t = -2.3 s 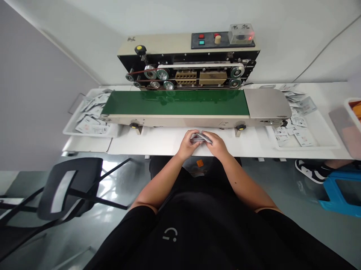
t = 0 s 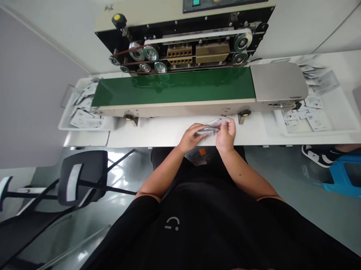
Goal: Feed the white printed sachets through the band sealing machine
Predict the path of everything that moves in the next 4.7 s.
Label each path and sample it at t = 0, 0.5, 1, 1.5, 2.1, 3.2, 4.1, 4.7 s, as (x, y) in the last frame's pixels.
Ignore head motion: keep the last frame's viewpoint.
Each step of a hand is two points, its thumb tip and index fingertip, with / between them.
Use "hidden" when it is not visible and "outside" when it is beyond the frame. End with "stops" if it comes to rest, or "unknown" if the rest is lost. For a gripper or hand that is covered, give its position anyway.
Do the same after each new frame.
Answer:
stack of white printed sachets: (206, 130) (203, 129) (201, 129) (199, 131) (202, 133) (202, 133) (197, 132) (202, 138)
white printed sachet: (219, 122) (269, 60) (237, 62) (209, 64) (209, 64) (209, 64) (209, 64) hidden
white printed sachet: hidden hidden hidden hidden hidden (256, 63) (207, 126) hidden
left hand: (206, 136)/(207, 127) (202, 134)/(202, 125) (201, 134)/(201, 125) (199, 136)/(199, 127) (202, 138)/(202, 131) (202, 138)/(202, 131) (198, 139)/(198, 131) (203, 146)/(207, 140)
right hand: (226, 121)/(223, 115) (264, 76)/(267, 68) unknown

